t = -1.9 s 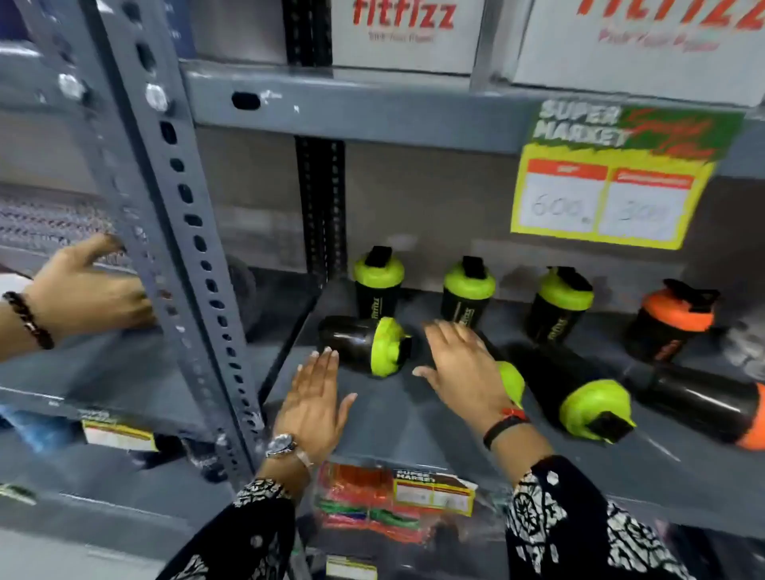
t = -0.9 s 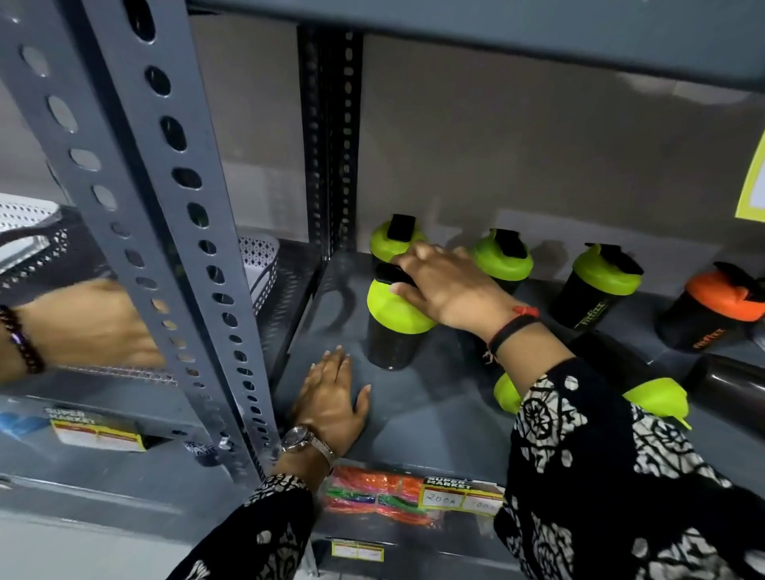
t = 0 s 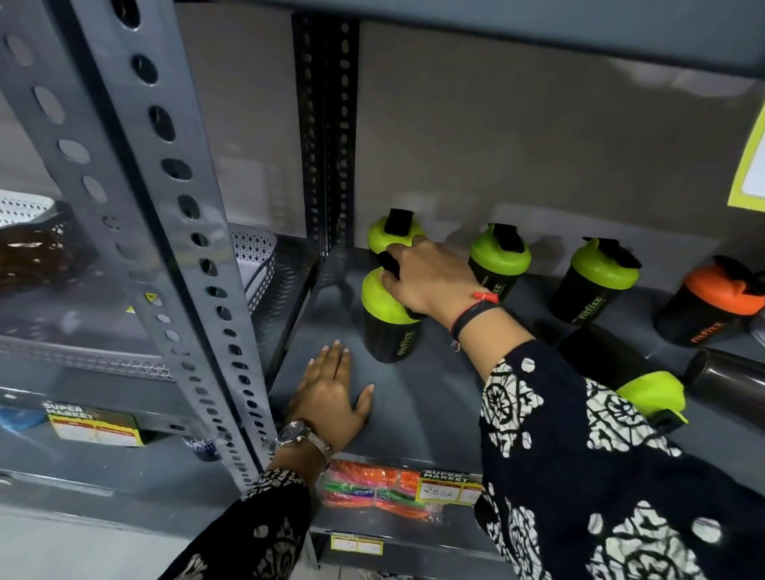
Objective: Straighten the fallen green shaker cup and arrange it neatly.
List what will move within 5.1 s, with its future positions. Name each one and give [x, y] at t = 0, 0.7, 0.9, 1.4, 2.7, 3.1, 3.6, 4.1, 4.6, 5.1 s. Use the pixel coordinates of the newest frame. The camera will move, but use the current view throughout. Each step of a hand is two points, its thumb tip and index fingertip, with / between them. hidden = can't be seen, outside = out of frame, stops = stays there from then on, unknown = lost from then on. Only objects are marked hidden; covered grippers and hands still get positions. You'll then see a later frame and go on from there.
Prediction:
black shaker cup with green lid: [520, 370] [520, 370] [520, 370] [524, 355] [522, 336] stops
black shaker cup with green lid: [626, 378] [626, 378] [626, 378] [626, 378] [626, 378] [626, 378] [612, 367] [665, 354] [647, 350] [647, 364]
left hand: [368, 381]/[345, 340] [382, 397]/[354, 352] [442, 415]/[427, 372] [460, 388]/[443, 349] [473, 405]/[451, 365] [580, 434]/[563, 398] [575, 414]/[552, 375] stops
right hand: [380, 266]/[393, 250] [468, 258]/[499, 263] [536, 370]/[567, 347] [537, 396]/[560, 371] [623, 292]/[634, 287] [644, 436]/[671, 403] [627, 430]/[651, 403] [676, 338]/[680, 314] [658, 320]/[637, 289] [648, 310]/[653, 300]

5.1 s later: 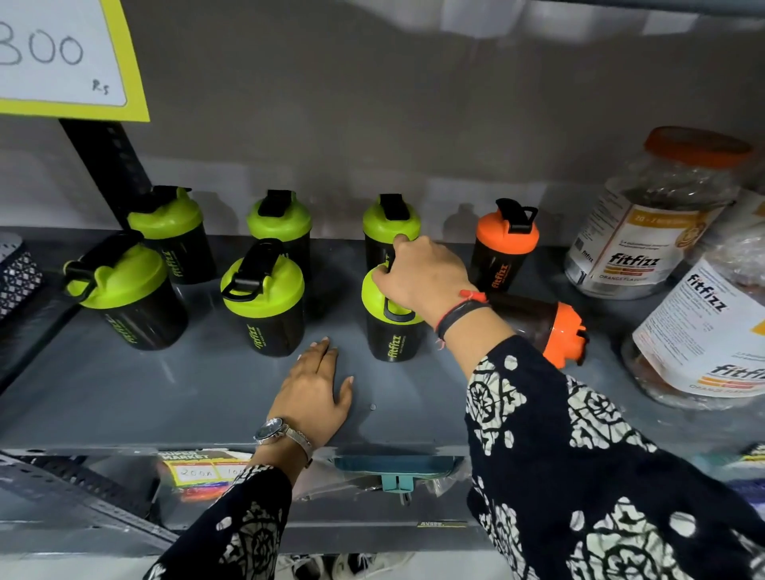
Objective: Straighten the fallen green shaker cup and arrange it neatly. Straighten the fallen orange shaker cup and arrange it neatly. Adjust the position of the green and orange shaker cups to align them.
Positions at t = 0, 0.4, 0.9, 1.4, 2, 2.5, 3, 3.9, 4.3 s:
black shaker cup with green lid: [394, 313] [399, 308] [399, 308] [399, 308] [399, 308] [399, 308] [399, 308] [392, 334] [393, 335]
black shaker cup with orange lid: [540, 329] [540, 329] [540, 329] [567, 308] [541, 310] [530, 321] [533, 317] [543, 340] [544, 341]
left hand: [349, 373]/[334, 340] [369, 404]/[350, 364] [484, 366]/[462, 327] [481, 368]/[455, 333] [482, 368]/[458, 330] [479, 367]/[454, 330] [418, 382]/[360, 358] [418, 371]/[371, 355] [423, 377]/[370, 352]
right hand: [379, 259]/[400, 248] [510, 263]/[525, 251] [575, 380]/[581, 326] [575, 276]/[565, 246] [535, 282]/[521, 248] [527, 263]/[545, 255] [534, 386]/[579, 357] [495, 378]/[537, 356] [492, 381]/[539, 358]

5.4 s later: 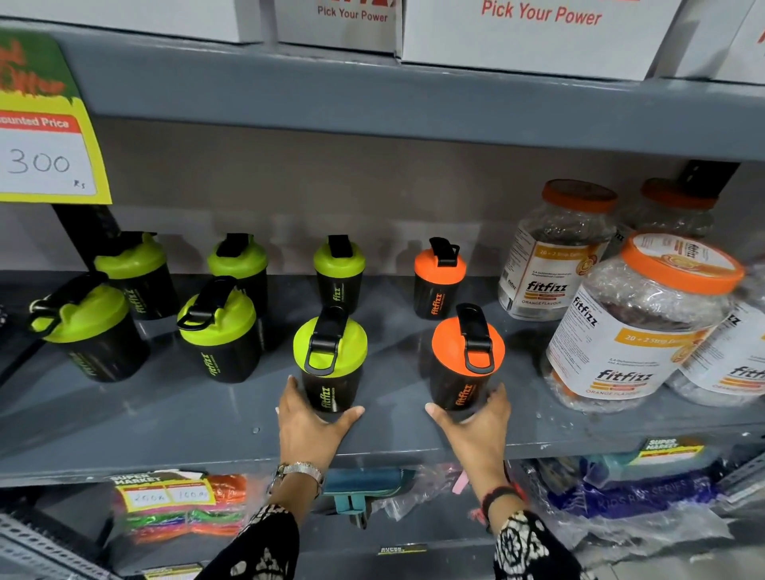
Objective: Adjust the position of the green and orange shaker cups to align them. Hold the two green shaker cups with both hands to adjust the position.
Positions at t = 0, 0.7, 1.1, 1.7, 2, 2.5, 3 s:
black shaker cup with green lid: [93, 330] [93, 330] [116, 329] [101, 348] [97, 348] stops
black shaker cup with green lid: [222, 332] [222, 332] [230, 328] [229, 346] stops
left hand: [360, 408]/[298, 376] [126, 398]/[50, 382] [145, 365]/[84, 342] [122, 385]/[72, 370] [121, 385]/[66, 370] stops
right hand: [426, 406]/[485, 380] [204, 412]/[267, 385] [184, 361]/[270, 342] [195, 383]/[256, 356] [189, 386]/[255, 360] [188, 389]/[252, 364] [187, 390]/[250, 367]

